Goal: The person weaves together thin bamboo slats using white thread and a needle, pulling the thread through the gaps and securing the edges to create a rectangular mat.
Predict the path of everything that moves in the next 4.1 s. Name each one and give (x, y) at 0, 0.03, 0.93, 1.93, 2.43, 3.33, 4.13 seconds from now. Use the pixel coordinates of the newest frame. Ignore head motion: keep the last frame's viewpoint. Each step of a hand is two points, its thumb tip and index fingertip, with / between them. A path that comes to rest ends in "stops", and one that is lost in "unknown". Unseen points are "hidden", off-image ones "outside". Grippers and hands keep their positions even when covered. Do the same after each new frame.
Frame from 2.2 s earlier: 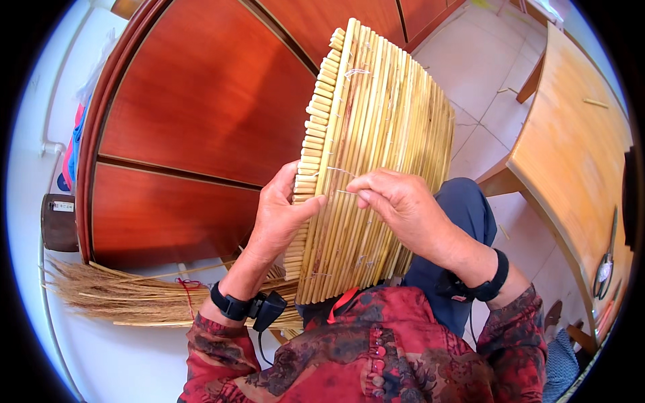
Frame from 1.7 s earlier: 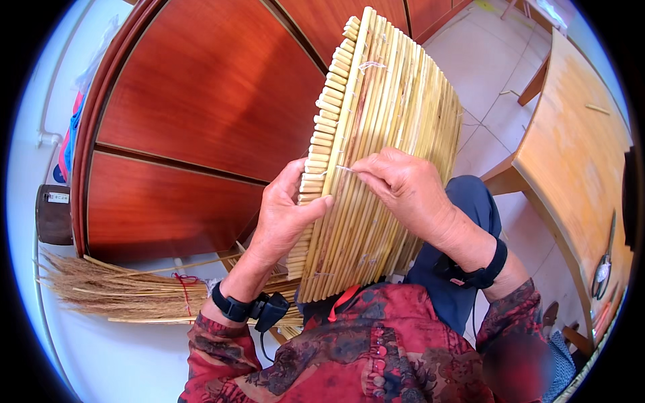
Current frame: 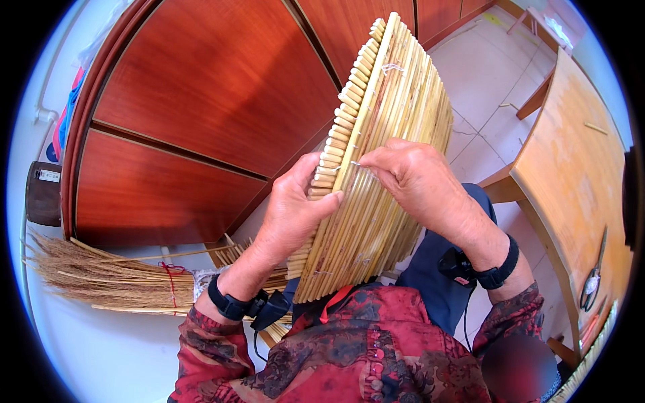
bamboo slat mat: (378, 166) (377, 166) (447, 201) (423, 223) (426, 222) (427, 216) (425, 224)
metal sewing needle: (356, 164) (355, 164) (429, 244) hidden hidden hidden hidden
left hand: (342, 195)/(336, 158) (343, 195)/(337, 158) (397, 256)/(411, 230) (409, 290)/(426, 253) (407, 286)/(424, 252) (398, 267)/(415, 243) (400, 283)/(416, 254)
right hand: (374, 169)/(366, 166) (375, 168)/(368, 166) (439, 255)/(434, 243) (455, 287)/(450, 278) (448, 280)/(444, 273) (443, 271)/(434, 261) (451, 267)/(447, 266)

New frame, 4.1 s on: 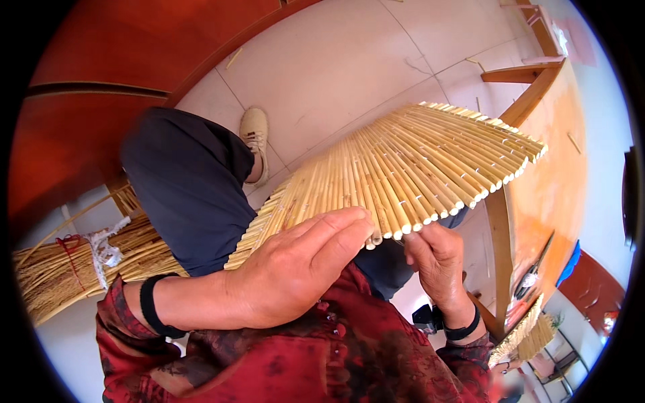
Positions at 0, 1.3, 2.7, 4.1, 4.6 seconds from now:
bamboo slat mat: (381, 179) (386, 163) (389, 125) (282, 189) (278, 186)
left hand: (336, 254)/(365, 223) (369, 250)/(399, 207) (342, 189)/(382, 153) (261, 195)/(278, 187) (275, 202)/(296, 193)
right hand: (400, 234)/(395, 230) (410, 228)/(406, 227) (390, 165)/(381, 163) (342, 190)/(338, 182) (304, 182)/(303, 183)

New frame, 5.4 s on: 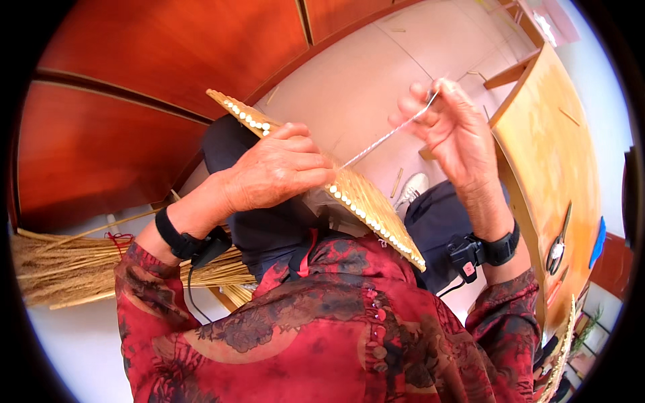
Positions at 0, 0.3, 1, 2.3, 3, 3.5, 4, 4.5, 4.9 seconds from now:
bamboo slat mat: (322, 181) (314, 180) (316, 175) (305, 165) (289, 152) stops
white thread: (388, 135) (447, 126) (342, 184) (329, 148) (326, 144) stops
metal sewing needle: (433, 95) hidden hidden (356, 140) (327, 149) (307, 156) (297, 174) stops
left hand: (314, 183)/(326, 176) (313, 183)/(327, 179) (315, 191)/(322, 188) (274, 190)/(283, 177) (273, 178)/(275, 167) (276, 176)/(279, 161) (271, 176)/(277, 163) stops
right hand: (448, 80)/(437, 83) (578, 51)/(574, 54) (352, 189)/(350, 191) (363, 149)/(358, 152) (322, 175)/(311, 169) (322, 168)/(314, 161) (322, 178)/(303, 170) (330, 177)/(309, 172) (330, 177)/(307, 171)

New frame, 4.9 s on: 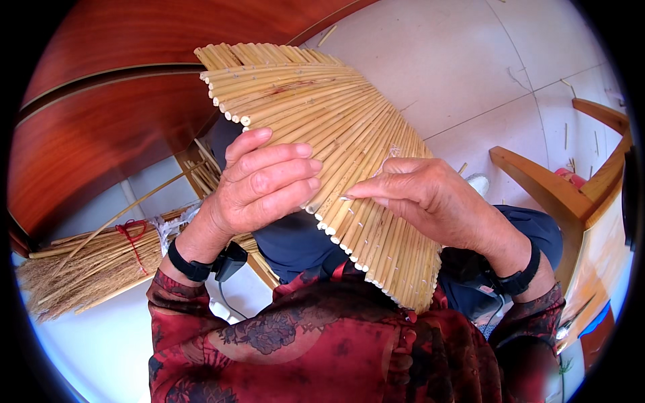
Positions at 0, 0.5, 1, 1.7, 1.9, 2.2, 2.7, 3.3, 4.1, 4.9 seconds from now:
bamboo slat mat: (331, 158) (331, 157) (334, 152) (334, 158) (332, 159) (333, 154) (334, 163) (318, 160) (319, 154) (319, 152)
metal sewing needle: (345, 196) (347, 196) (351, 196) (349, 203) (347, 205) (349, 202) (360, 182) (388, 159) (384, 164) (379, 164)
left hand: (305, 187)/(312, 184) (308, 188)/(316, 184) (312, 188)/(321, 185) (310, 195)/(319, 192) (308, 193)/(314, 197) (313, 191)/(317, 193) (321, 175)/(335, 163) (319, 155)/(330, 150) (325, 155)/(337, 145) (327, 157)/(341, 143)
right hand: (384, 203)/(354, 193) (384, 200)/(357, 192) (392, 203)/(366, 196) (394, 208)/(358, 200) (388, 208)/(356, 202) (389, 201)/(365, 199) (396, 188)/(373, 183) (429, 169)/(397, 156) (424, 164)/(386, 158) (411, 163)/(376, 159)

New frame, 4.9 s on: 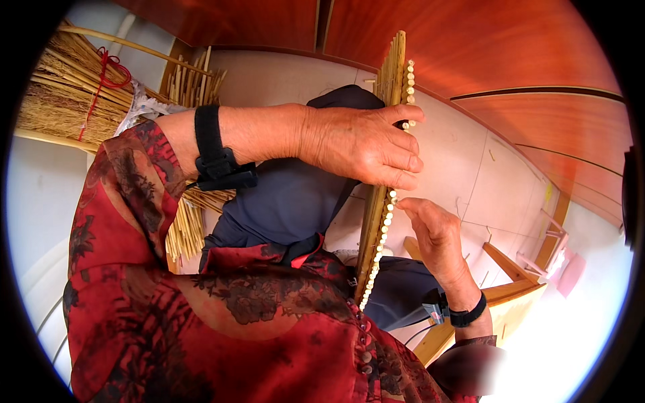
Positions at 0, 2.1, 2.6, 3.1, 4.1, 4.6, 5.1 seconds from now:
bamboo slat mat: (385, 173) (389, 175) (386, 172) (408, 190) (477, 262) (480, 261) (484, 241)
metal sewing needle: (395, 204) (370, 188) (361, 185) (393, 187) hidden hidden hidden
left hand: (387, 180)/(408, 182) (399, 179)/(403, 175) (392, 179)/(392, 172) (408, 180)/(421, 171) (535, 224)/(546, 191) (532, 224)/(539, 191) (531, 205)/(537, 170)
right hand: (412, 216)/(402, 201) (397, 207)/(404, 192) (401, 194)/(396, 184) (472, 282)/(488, 264) (504, 279)/(517, 281) (515, 279)/(534, 280) (522, 284)/(528, 288)

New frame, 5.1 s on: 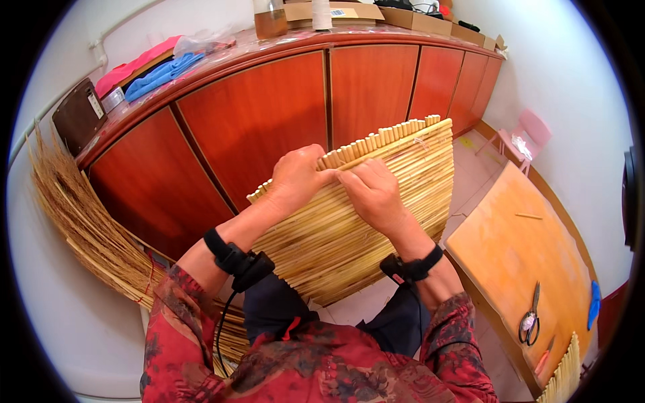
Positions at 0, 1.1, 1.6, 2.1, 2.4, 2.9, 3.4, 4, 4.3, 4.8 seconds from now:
bamboo slat mat: (353, 212) (353, 241) (357, 248) (362, 249) (363, 253) (371, 256) (363, 256) stops
white thread: hidden (360, 250) (359, 256) (361, 274) (361, 286) (364, 278) (379, 275) (406, 264) (395, 259) (385, 270)
metal sewing needle: hidden (362, 227) (359, 233) hidden hidden hidden (381, 250) hidden hidden hidden
left hand: (334, 174)/(317, 166) (348, 223)/(333, 216) (346, 233)/(342, 217) (348, 239)/(348, 227) (347, 247)/(348, 235) (358, 248)/(354, 238) (361, 249)/(361, 236) (335, 259)/(340, 229) (328, 260)/(329, 225) (324, 259)/(322, 235)
right hand: (346, 189)/(347, 185) (361, 230)/(363, 230) (362, 238)/(356, 243) (377, 222)/(367, 230) (372, 248)/(365, 259) (373, 250)/(364, 262) (392, 248)/(382, 253) (460, 266)/(453, 265) (422, 279)/(418, 275) (381, 294)/(379, 289)

